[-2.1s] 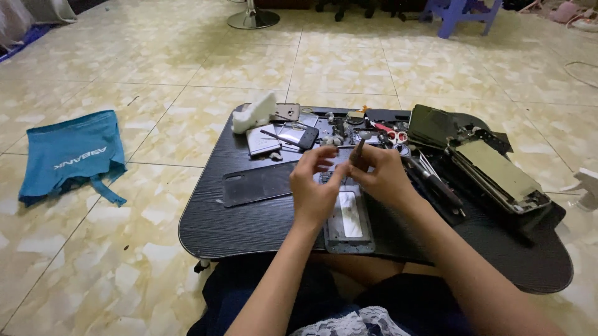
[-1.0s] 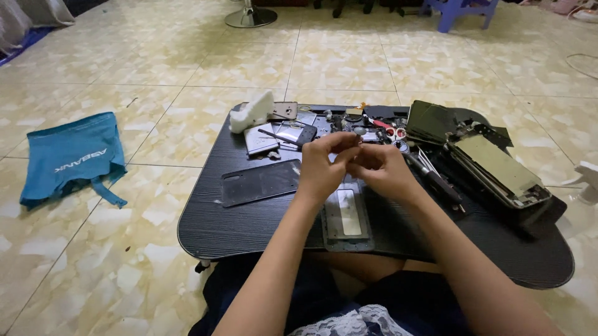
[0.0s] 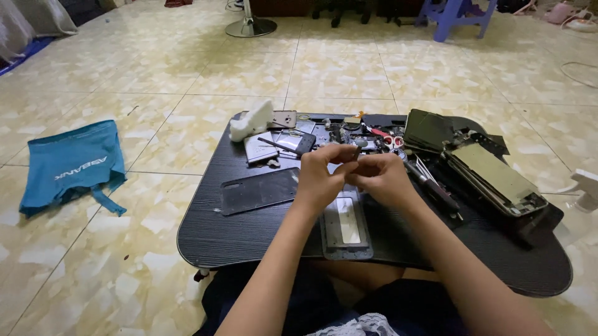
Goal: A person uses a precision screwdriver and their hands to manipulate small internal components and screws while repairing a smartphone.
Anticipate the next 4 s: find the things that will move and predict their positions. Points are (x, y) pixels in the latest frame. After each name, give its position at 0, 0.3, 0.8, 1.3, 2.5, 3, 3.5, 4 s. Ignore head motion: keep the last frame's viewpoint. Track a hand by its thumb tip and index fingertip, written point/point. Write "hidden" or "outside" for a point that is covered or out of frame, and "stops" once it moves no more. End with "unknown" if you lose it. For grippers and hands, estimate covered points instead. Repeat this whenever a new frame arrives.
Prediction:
right hand: (345, 177)/(347, 173) (344, 178)/(345, 177) (338, 176)/(346, 178) (341, 173)/(345, 175) (349, 166)/(347, 173) (352, 177)/(346, 176) (347, 175)/(348, 173) (347, 164)/(346, 173)

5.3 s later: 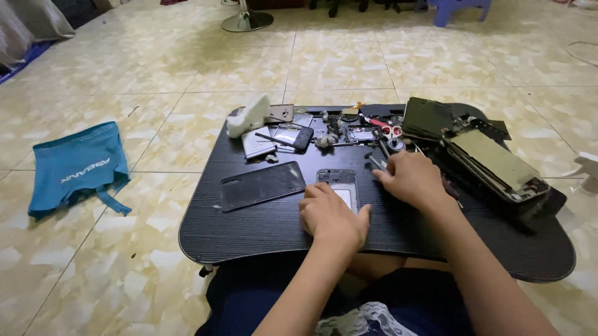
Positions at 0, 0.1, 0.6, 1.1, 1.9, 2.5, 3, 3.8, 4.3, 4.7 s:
silver Samsung phone housing: (341, 197) (341, 197) (350, 155) (360, 129) (367, 127) (358, 131) (353, 132) (352, 155) (359, 156) (365, 164)
left hand: (373, 206)/(314, 190) (368, 204)/(315, 191) (359, 137)/(358, 157) (333, 123)/(359, 116) (339, 117)/(367, 115) (330, 112)/(368, 113) (336, 123)/(364, 120) (329, 148)/(327, 143) (336, 143)/(334, 142) (329, 131)/(339, 142)
right hand: (376, 175)/(387, 178) (375, 175)/(387, 177) (380, 147)/(370, 162) (380, 160)/(375, 153) (391, 157)/(384, 150) (362, 158)/(376, 142) (339, 173)/(362, 131) (375, 146)/(354, 174) (383, 150)/(358, 173) (396, 162)/(377, 181)

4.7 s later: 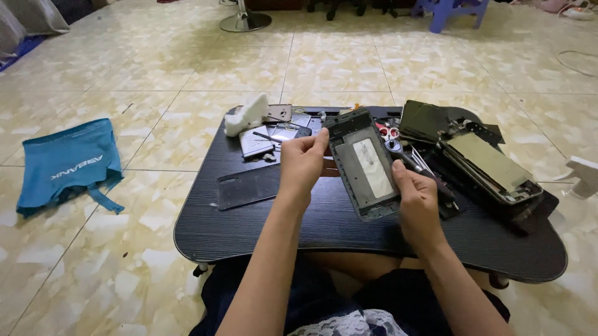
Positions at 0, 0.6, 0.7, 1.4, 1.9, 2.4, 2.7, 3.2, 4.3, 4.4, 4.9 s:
silver Samsung phone housing: (363, 164) (349, 174) (348, 176) (344, 192) (345, 195) (357, 202) stops
gray precision screwdriver: hidden hidden hidden (376, 171) (408, 150) (416, 160) (379, 151) (379, 151) (370, 150) (374, 151) (431, 175)
left hand: (327, 130)/(337, 142) (329, 156)/(333, 168) (335, 165)/(332, 170) (329, 179)/(326, 182) (331, 181)/(325, 188) (339, 183)/(326, 184) (364, 199)/(339, 169) (363, 200)/(340, 169) (359, 201)/(339, 170) (359, 202)/(338, 170) (336, 173)/(339, 168)
right hand: (394, 162)/(374, 181) (380, 173)/(371, 202) (378, 175)/(370, 205) (380, 177)/(388, 174) (404, 160)/(407, 164) (392, 154)/(389, 159) (365, 152)/(365, 158) (365, 152)/(365, 161) (349, 155)/(362, 165) (352, 154)/(365, 166) (411, 159)/(403, 161)

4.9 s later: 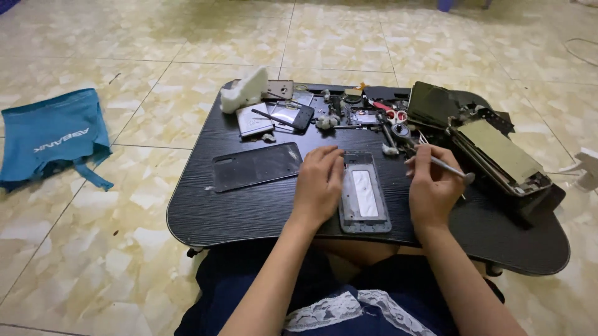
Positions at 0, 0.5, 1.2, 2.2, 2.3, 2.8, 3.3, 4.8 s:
gray precision screwdriver: (442, 164) (443, 166) (445, 173) (444, 174) (444, 174) (442, 174) (442, 175) (404, 163)
left hand: (341, 157)/(343, 152) (290, 145)/(312, 150) (294, 145)/(315, 154) (310, 149)/(327, 160) (310, 149)/(327, 160) (292, 141)/(294, 144) (286, 165)/(284, 161) (342, 166)/(327, 150)
right hand: (422, 145)/(413, 148) (419, 149)/(407, 160) (420, 157)/(409, 166) (418, 160)/(407, 167) (418, 160)/(407, 167) (417, 160)/(406, 169) (417, 160)/(406, 169) (389, 153)/(376, 163)

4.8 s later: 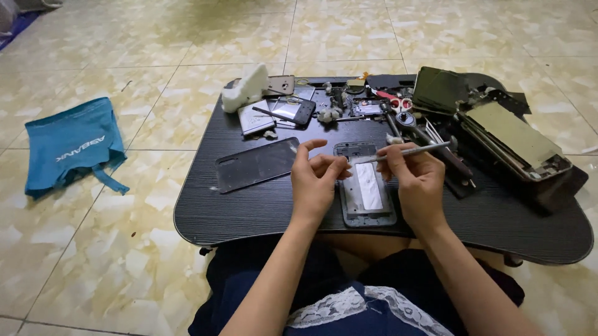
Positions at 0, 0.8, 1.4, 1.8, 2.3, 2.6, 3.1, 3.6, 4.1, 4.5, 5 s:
left hand: (344, 160)/(327, 145) (348, 163)/(334, 145) (351, 163)/(338, 149) (346, 157)/(339, 148) (360, 170)/(344, 150) (364, 168)/(357, 160) (358, 168)/(357, 161) (359, 169)/(360, 163) (361, 167)/(363, 167) (358, 166)/(361, 164) (363, 171)/(360, 158)

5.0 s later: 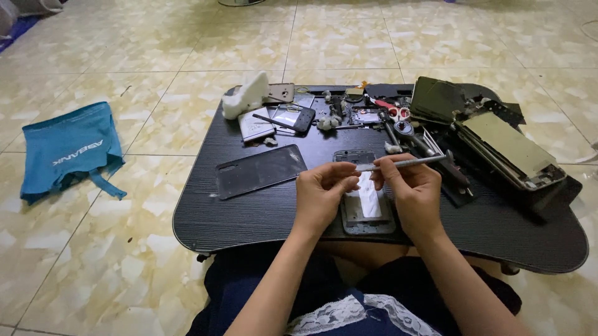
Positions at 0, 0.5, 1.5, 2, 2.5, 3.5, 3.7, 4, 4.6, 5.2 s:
silver Samsung phone housing: (364, 192) (364, 192) (361, 189) (361, 172) (356, 173) stops
gray precision screwdriver: (405, 164) (450, 164) (449, 167) (452, 167) (447, 165) (401, 185) (400, 185) (395, 188) (376, 181) (364, 177)
left hand: (361, 178)/(358, 164) (385, 250)/(376, 198) (389, 188)/(334, 154) (382, 170)/(333, 141) (341, 160)/(326, 146) (341, 177)/(331, 188) stops
right hand: (382, 157)/(373, 164) (431, 156)/(423, 160) (428, 157)/(418, 162) (433, 156)/(421, 162) (419, 158)/(408, 165) (377, 186)/(373, 194) (375, 187)/(372, 194) (371, 191)/(370, 198) (355, 190)/(356, 195) (348, 192)/(353, 198)

